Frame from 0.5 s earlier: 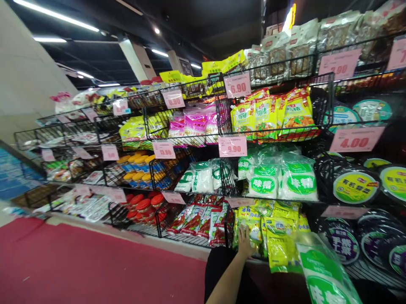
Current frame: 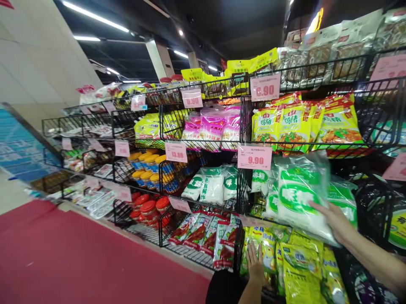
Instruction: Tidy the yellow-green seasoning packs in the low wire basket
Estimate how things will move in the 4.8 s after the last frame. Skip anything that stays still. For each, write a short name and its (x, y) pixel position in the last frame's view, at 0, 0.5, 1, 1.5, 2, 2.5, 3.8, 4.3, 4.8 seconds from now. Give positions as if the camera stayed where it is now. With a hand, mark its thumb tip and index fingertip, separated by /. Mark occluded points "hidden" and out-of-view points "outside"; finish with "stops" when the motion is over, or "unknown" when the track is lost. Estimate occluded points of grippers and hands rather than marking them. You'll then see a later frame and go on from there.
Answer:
large green-and-white MSG bag: (301, 196) (286, 199) stops
small green-and-white MSG bag: (259, 181) (259, 181) (259, 181) (258, 189) (259, 185) (256, 187) (259, 185) stops
yellow-green seasoning pack: (303, 285) (303, 285) (303, 285) (303, 285) (303, 285) (303, 285) (298, 285) (294, 279) (293, 282)
left hand: (274, 283)/(260, 246) (266, 270)/(260, 245) (263, 266)/(259, 244) (268, 278)/(259, 245) (266, 269)/(259, 243) (264, 265)/(260, 245) outside outside/(291, 300) outside

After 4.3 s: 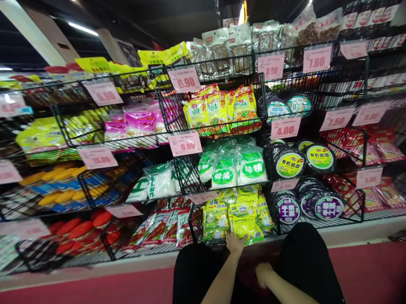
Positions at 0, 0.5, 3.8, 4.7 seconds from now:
yellow-green seasoning pack: (246, 225) (245, 226) (231, 232) (205, 214)
left hand: (245, 236)/(233, 234) (243, 236)/(236, 234) (220, 221)/(223, 227) (214, 231)/(207, 219)
right hand: (264, 289)/(256, 281) (257, 295)/(254, 290) (227, 234)/(229, 228) (212, 211)/(218, 205)

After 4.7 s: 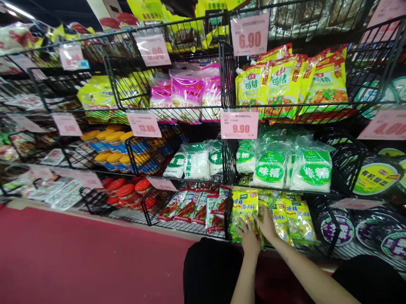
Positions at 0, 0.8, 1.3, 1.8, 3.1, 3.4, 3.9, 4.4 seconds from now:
yellow-green seasoning pack: (245, 212) (248, 210) (252, 212) (256, 214) (205, 264) (193, 218) (214, 210) (217, 221)
yellow-green seasoning pack: (299, 220) (303, 221) (307, 222) hidden (306, 258) (303, 255) (301, 254) (338, 266)
left hand: (255, 237)/(246, 218) (257, 234)/(249, 216) (259, 234)/(251, 216) (268, 226)/(255, 213) (198, 255)/(196, 252) (191, 227)/(188, 217) (222, 227)/(217, 216) (281, 253)/(279, 244)

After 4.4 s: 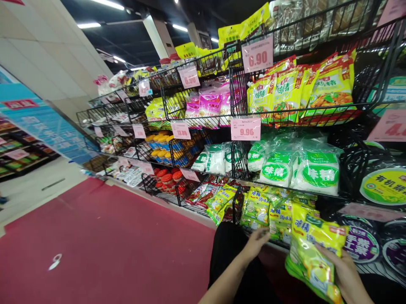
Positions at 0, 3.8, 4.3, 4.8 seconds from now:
yellow-green seasoning pack: (315, 253) (309, 224) hidden hidden
left hand: (268, 236)/(271, 232) (231, 215)/(227, 220) stops
right hand: (314, 248)/(312, 241) (305, 218)/(306, 218) unknown

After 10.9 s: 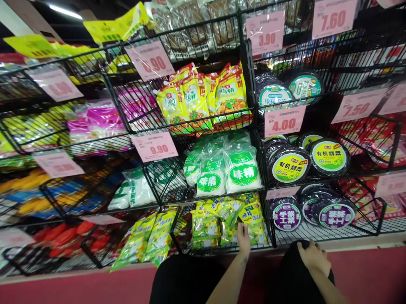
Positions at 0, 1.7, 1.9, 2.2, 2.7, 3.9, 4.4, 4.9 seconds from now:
yellow-green seasoning pack: (253, 219) (252, 210) (250, 212) (251, 216) stops
left hand: (246, 222)/(246, 229) (254, 222)/(244, 211) (257, 233)/(256, 218) (248, 224)/(249, 219) (219, 239)/(210, 224) (219, 238)/(208, 225) (217, 241)/(212, 243) (220, 228)/(217, 227)

